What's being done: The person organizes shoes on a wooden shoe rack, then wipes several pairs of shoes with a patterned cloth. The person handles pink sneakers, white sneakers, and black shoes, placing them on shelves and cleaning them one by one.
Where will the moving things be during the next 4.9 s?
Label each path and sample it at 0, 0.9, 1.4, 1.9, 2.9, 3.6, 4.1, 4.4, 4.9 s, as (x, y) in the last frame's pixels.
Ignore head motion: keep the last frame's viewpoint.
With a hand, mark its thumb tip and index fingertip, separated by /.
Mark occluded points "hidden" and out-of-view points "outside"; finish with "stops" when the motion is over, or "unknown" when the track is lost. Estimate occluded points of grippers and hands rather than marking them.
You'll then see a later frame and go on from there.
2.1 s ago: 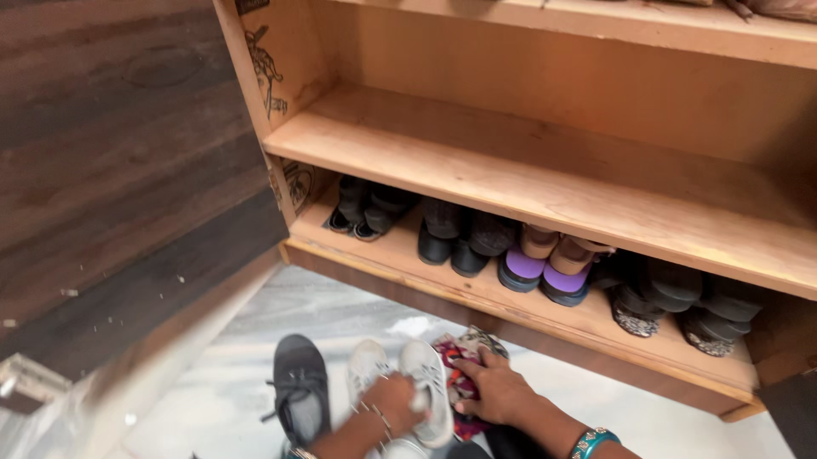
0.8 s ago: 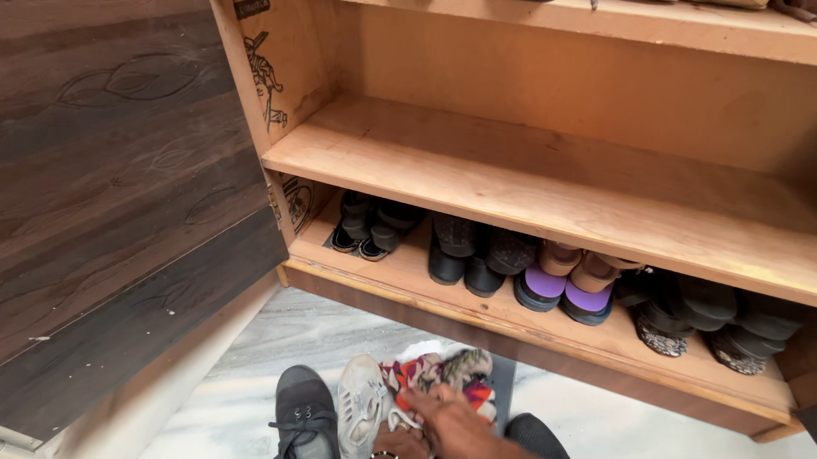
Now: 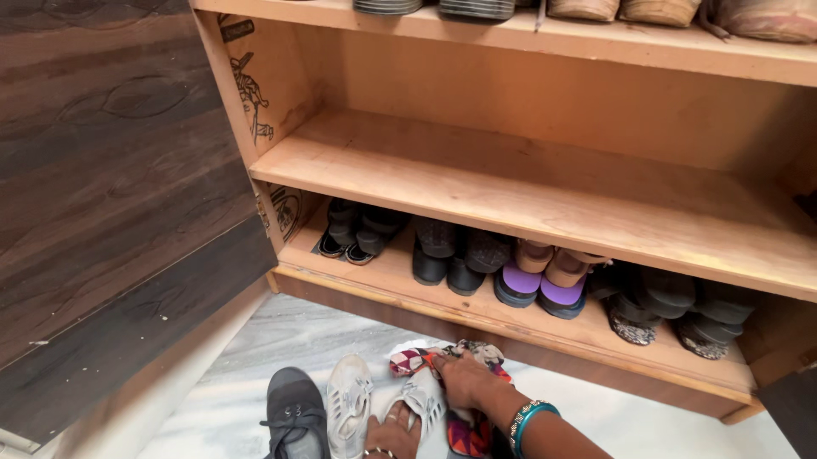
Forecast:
patterned cloth: (460, 376) (457, 400) (429, 393) (433, 387) (470, 278) (439, 330) (476, 335) (471, 349) (471, 326)
white sneaker with gray stripes: (421, 411) (427, 378) (403, 364) (417, 334) (381, 309) (393, 310) (451, 325) (433, 344) (415, 350)
left hand: (413, 436)/(418, 419) (425, 352)/(429, 359) (400, 304)/(407, 303) (404, 311)/(411, 306) (416, 321)/(404, 290) (421, 287)/(427, 292) (449, 289)/(458, 304) (432, 300)/(437, 314) (442, 311)/(411, 306)
right hand: (452, 391)/(437, 362) (452, 352)/(452, 341) (425, 360)/(420, 351) (436, 325)/(424, 309) (509, 255)/(516, 232) (434, 286)/(425, 282) (456, 278)/(444, 275) (463, 291)/(445, 304) (447, 296)/(446, 284)

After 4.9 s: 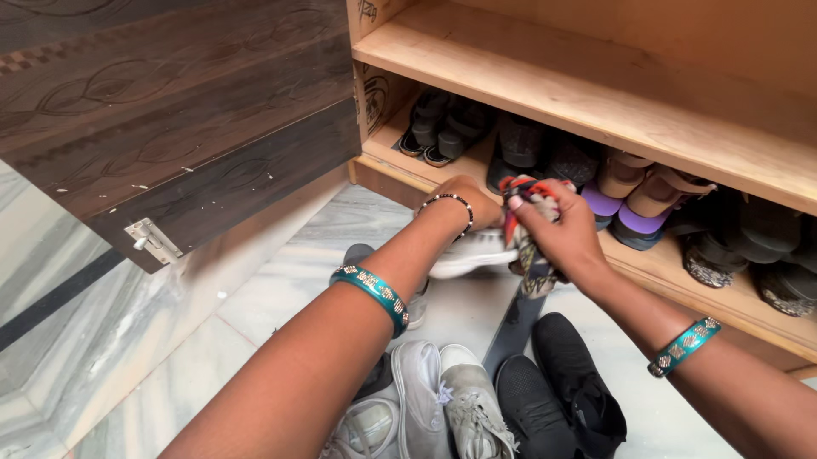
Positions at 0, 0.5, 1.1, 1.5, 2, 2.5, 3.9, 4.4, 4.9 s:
patterned cloth: (534, 236) (488, 258) (506, 212) (510, 231) (491, 231) (526, 237) (481, 241) (507, 304) (493, 327)
white sneaker with gray stripes: (472, 252) (442, 245) (478, 223) (471, 223) (460, 223) (494, 226) (478, 200) (474, 245) (464, 301)
left hand: (506, 219)/(475, 213) (477, 165)/(459, 204) (468, 138)/(480, 176) (450, 140)/(464, 187) (435, 137)/(455, 175) (458, 147)/(468, 189) (451, 176)/(465, 179) (451, 231)/(457, 232) (413, 288)/(408, 286)
right hand: (515, 203)/(515, 193) (470, 227)/(495, 192) (496, 178)/(503, 159) (495, 193)/(501, 184) (470, 240)/(464, 227) (506, 184)/(507, 182) (474, 238)/(466, 202) (502, 264)/(499, 252) (483, 299)/(478, 285)

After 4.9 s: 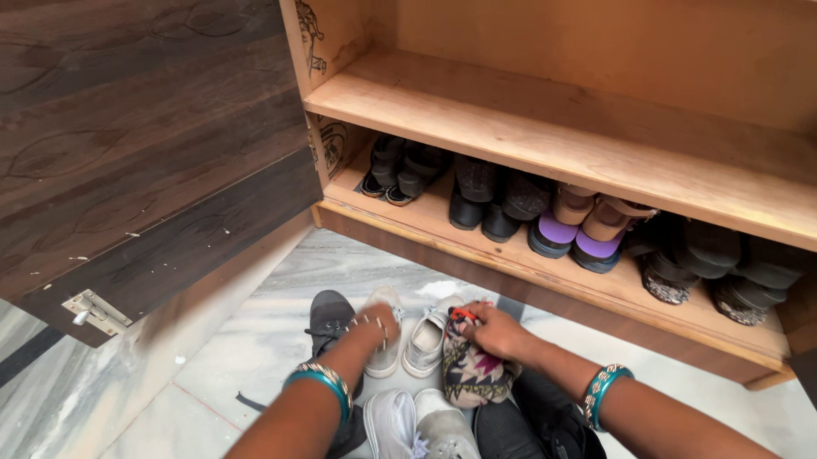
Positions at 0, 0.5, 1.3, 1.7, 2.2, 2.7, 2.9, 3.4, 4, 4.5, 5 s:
patterned cloth: (475, 360) (473, 321) (448, 278) (501, 301) (505, 288) (497, 290) (479, 232) (462, 278) (473, 261) (468, 248) (506, 303)
white sneaker with gray stripes: (384, 334) (406, 314) (418, 259) (457, 268) (444, 282) (440, 257) (436, 256) (419, 240) (415, 221) (421, 222) (401, 233)
left hand: (392, 324)/(388, 323) (379, 307)/(396, 301) (395, 217)/(408, 231) (446, 218)/(440, 243) (446, 241)/(420, 250) (429, 258)/(420, 255) (442, 242)/(439, 239) (436, 234)/(428, 229) (454, 249)/(439, 248) (432, 265)/(436, 254) (398, 225)/(381, 220)
right hand: (463, 332)/(458, 317) (470, 289)/(467, 269) (450, 244)/(443, 229) (497, 232)/(474, 245) (484, 255)/(477, 240) (471, 229)/(471, 230) (458, 243)/(448, 222) (453, 248)/(445, 225) (458, 220)/(445, 204) (448, 215)/(433, 199) (482, 270)/(477, 256)

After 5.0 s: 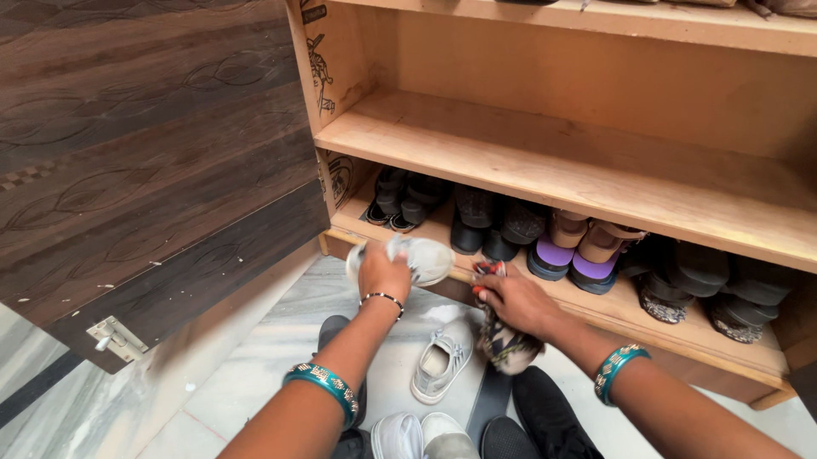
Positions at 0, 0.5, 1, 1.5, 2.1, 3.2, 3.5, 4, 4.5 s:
patterned cloth: (506, 329) (477, 397) (507, 359) stops
white sneaker with gray stripes: (440, 366) (440, 366) (442, 341) (637, 144) outside outside outside outside hidden
white sneaker with gray stripes: (406, 261) (403, 347) (405, 348) (488, 212) outside outside outside outside hidden
left hand: (401, 254)/(385, 250) (409, 334)/(409, 344) (381, 343)/(397, 324) (481, 227)/(471, 213) outside outside outside (810, 150)/outside (592, 206)/(593, 193)
right hand: (482, 296)/(477, 283) (458, 364)/(454, 331) (423, 380)/(434, 375) (543, 234)/(559, 197) outside outside outside outside (613, 179)/(598, 164)

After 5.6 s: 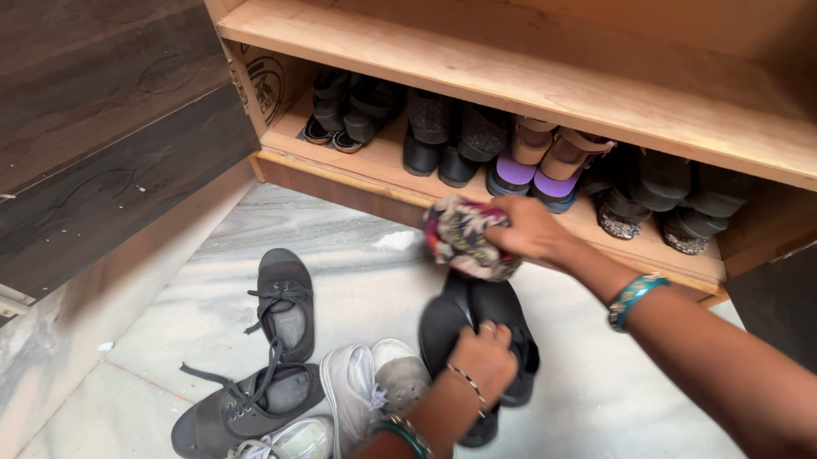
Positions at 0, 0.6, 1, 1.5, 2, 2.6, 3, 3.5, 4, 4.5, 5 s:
patterned cloth: (470, 238) (475, 283) (509, 293) (452, 275) (466, 280) (507, 291) (449, 315) (455, 321) (473, 305) (466, 324) (468, 328)
black knit sneaker: (449, 351) (434, 325) (441, 311) (444, 323) (447, 320) (429, 303) (409, 322) (410, 335) (417, 326) (402, 331) (413, 329)
black knit sneaker: (508, 334) (513, 352) (538, 385) stops
left hand: (494, 372)/(493, 365) (491, 345)/(467, 340) (476, 357)/(466, 329) (472, 364)/(460, 321) (469, 357)/(463, 321) (424, 350)/(433, 332) (417, 368)/(421, 353) (427, 370)/(428, 358) (425, 365)/(424, 358) (431, 337)/(416, 338) (416, 304)/(418, 310)
right hand: (490, 232)/(492, 214) (476, 318)/(474, 285) (508, 261)/(511, 271) (470, 307)/(447, 282) (483, 309)/(451, 286) (508, 266)/(509, 279) (440, 324)/(419, 301) (449, 325)/(423, 313) (461, 304)/(450, 290) (448, 318)/(439, 299) (463, 325)/(439, 302)

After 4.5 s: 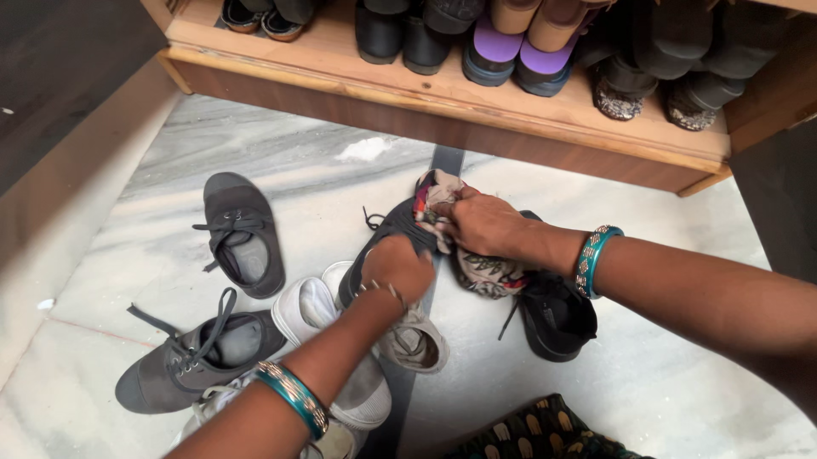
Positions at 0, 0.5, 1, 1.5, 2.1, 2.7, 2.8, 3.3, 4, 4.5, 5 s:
patterned cloth: (465, 236) (468, 239) (463, 265) (461, 263) (468, 254) (475, 251) (476, 252) (490, 268) (487, 273) (485, 282) (486, 286)
left hand: (426, 253)/(409, 255) (408, 219)/(411, 225) (407, 217)/(417, 220) (401, 216)/(417, 218) (404, 221)/(416, 221) (404, 216)/(419, 216) (417, 225)/(426, 223) (421, 234)/(425, 229) (422, 237)/(426, 232) (416, 232)/(423, 231) (416, 233)/(425, 230)
right hand: (444, 231)/(433, 211) (462, 237)/(434, 214) (456, 268)/(419, 238) (452, 254)/(418, 231) (471, 261)/(423, 247) (442, 248)/(439, 223) (436, 247)/(434, 224) (447, 244)/(431, 229) (431, 235)/(431, 231) (443, 243)/(442, 246) (440, 247)/(433, 246)

